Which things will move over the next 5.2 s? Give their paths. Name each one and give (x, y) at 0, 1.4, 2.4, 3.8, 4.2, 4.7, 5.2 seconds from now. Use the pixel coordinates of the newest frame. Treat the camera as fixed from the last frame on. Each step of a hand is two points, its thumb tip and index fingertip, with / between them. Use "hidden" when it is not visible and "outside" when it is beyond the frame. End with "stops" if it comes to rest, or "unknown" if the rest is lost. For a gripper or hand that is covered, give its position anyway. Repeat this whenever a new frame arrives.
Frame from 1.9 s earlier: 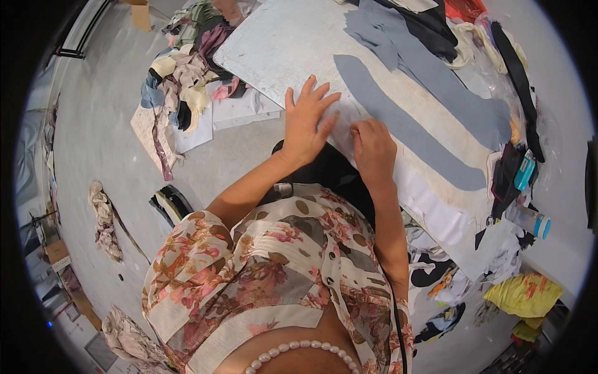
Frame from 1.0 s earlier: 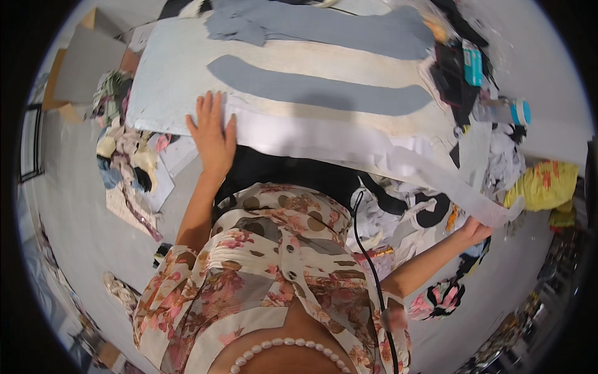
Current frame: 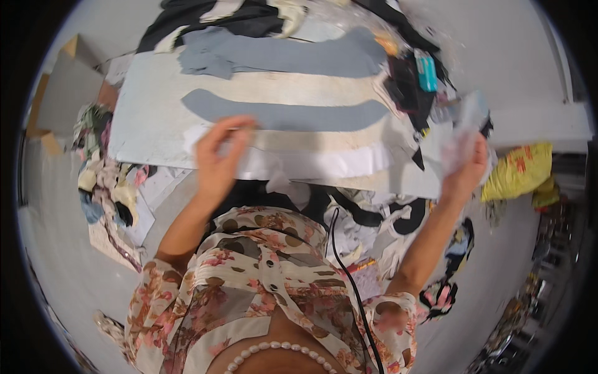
sheer white interfacing strip: (447, 154) (272, 131) (267, 120) (296, 120) stops
left hand: (242, 136)/(245, 116) (199, 102)/(196, 108) (219, 128)/(217, 99) (276, 152)/(289, 122) (275, 153)/(288, 122) (274, 157)/(289, 124) (276, 160)/(291, 127)
right hand: (469, 140)/(468, 135) (319, 132)/(325, 132) (309, 118)/(318, 116) (356, 126)/(355, 117) (368, 115)/(369, 105) (391, 106)/(397, 98) (365, 117)/(366, 111)

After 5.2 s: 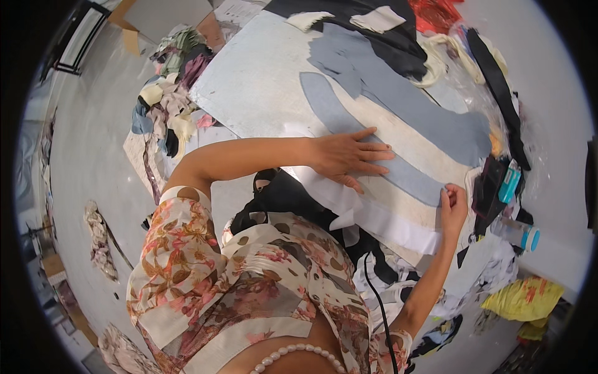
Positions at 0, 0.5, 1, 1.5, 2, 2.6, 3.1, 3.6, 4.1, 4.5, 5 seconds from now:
sheer white interfacing strip: (385, 163) (368, 143) (368, 143) (368, 143) (368, 143) (368, 143) (368, 143) (368, 143) hidden hidden hidden
curved blue-grey fabric strip: (404, 101) (404, 101) (404, 101) (421, 107) (420, 107) (423, 108) (415, 94) (362, 178) (366, 153) stops
stack of blue-grey fabric strips: (391, 93) (391, 93) (391, 93) (378, 91) (380, 88) (382, 91) (399, 99) stops
left hand: (355, 192)/(384, 169) (313, 149)/(332, 115) (343, 117)/(357, 100) (331, 66)/(323, 61) (350, 60)/(352, 59) (356, 51)/(356, 53) (384, 37)/(387, 40) (314, 105)/(312, 107) (307, 83)/(297, 89) (308, 80)/(298, 74) (319, 121)/(329, 95)
right hand: (443, 191)/(447, 187) (381, 165)/(381, 153) (372, 66)/(377, 63) (372, 56)/(374, 58) (374, 59)/(376, 61) (382, 57)/(381, 54) (426, 102)/(425, 92) (404, 216)/(414, 210) (397, 188)/(405, 185) (401, 175)/(408, 173) (401, 169)/(408, 169)

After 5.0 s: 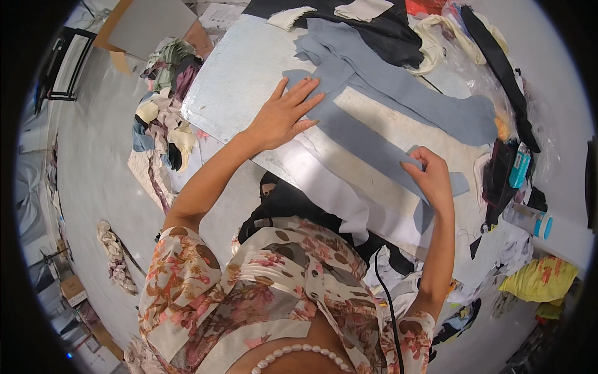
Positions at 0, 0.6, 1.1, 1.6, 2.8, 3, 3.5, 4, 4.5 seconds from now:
curved blue-grey fabric strip: (369, 148) (373, 149) (389, 165) (364, 142) (358, 144) stops
stack of blue-grey fabric strips: (397, 89) (397, 89) (397, 89) (397, 89) (418, 102) (419, 102) stops
left hand: (314, 123)/(322, 94) (347, 162)/(365, 135) (370, 188)/(392, 162) (389, 206)/(414, 181) (339, 80)/(345, 69) (332, 77)/(342, 63) (334, 72)/(338, 59) (359, 73)/(349, 63) (342, 48)/(333, 51)
right hand: (405, 165)/(413, 164) (404, 161)/(416, 156) (429, 176)/(438, 164) (450, 192)/(459, 177) (359, 74)/(365, 62) (366, 68)/(365, 57) (360, 57)/(366, 49) (363, 51)/(371, 45) (358, 47)/(369, 42)

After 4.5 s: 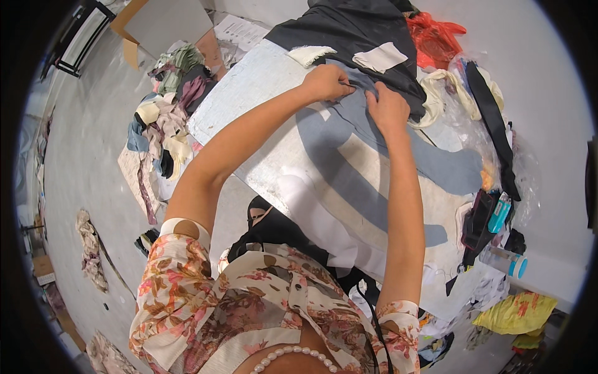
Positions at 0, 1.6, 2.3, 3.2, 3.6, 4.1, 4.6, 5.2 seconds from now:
stack of blue-grey fabric strips: (417, 153) (408, 146) (383, 139) (384, 139) (381, 137) (381, 131) (381, 128) (397, 140)
left hand: (351, 91)/(342, 92) (332, 76)/(337, 65) (337, 77)/(333, 72) (337, 93)/(339, 91) (298, 72)/(306, 59) (325, 110)/(343, 98) (326, 88)/(329, 86) (341, 119)/(355, 104)
right hand: (366, 93)/(377, 89) (341, 107)/(353, 99) (365, 84)/(375, 84) (369, 88)/(380, 87) (372, 89)/(373, 74) (396, 145)/(402, 130) (393, 147)/(399, 132) (431, 177)/(440, 158)

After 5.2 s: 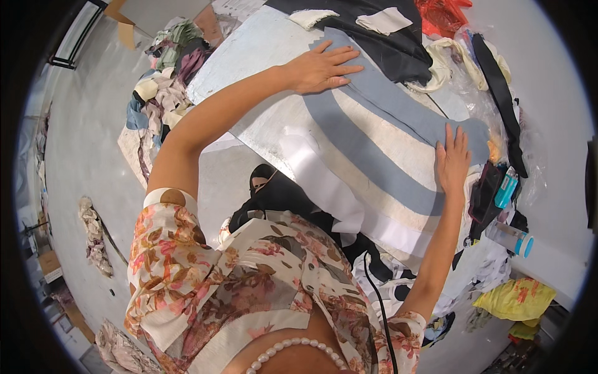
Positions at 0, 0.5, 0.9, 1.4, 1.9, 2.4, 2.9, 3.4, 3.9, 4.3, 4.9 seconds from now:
sheer white interfacing strip: (344, 201) (344, 201) (344, 201) (351, 199) (369, 223) (366, 201) (366, 205) (363, 206) (343, 199) (321, 171) (353, 199)
left hand: (345, 83)/(359, 68) (316, 142)/(333, 111) (314, 156)/(330, 124) (313, 167)/(327, 144) (308, 160)/(323, 136) (307, 153)/(323, 129) (307, 152)/(322, 129) unknown
right hand: (438, 146)/(447, 127) (414, 218)/(430, 199) (418, 220)/(427, 203) (350, 227)/(359, 221) (416, 274)/(421, 268) (448, 242)/(456, 232) (383, 247)/(388, 237) (444, 266)/(441, 267) (366, 218)/(369, 216) (320, 158)/(321, 156) (374, 160)/(370, 159)

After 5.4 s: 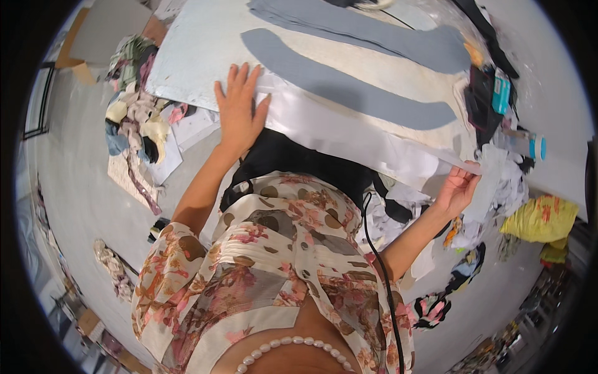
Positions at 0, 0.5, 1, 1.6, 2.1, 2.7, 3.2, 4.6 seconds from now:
sheer white interfacing strip: (374, 142) (413, 165) (463, 182) (507, 202) (468, 159) (382, 61) (331, 94) (344, 95)
left hand: (266, 98)/(257, 67) (344, 163)/(366, 147) (333, 159)/(352, 146) (340, 163)/(359, 143) (487, 91)/(486, 85) outside (259, 49)/(256, 57) (314, 113)/(322, 78)
right hand: (478, 180)/(477, 168) (493, 190)/(492, 180) (535, 237)/(539, 231) (571, 220)/(570, 207) (481, 90)/(488, 84) (422, 114)/(416, 88) (381, 125)/(383, 108) (378, 113)/(382, 79)

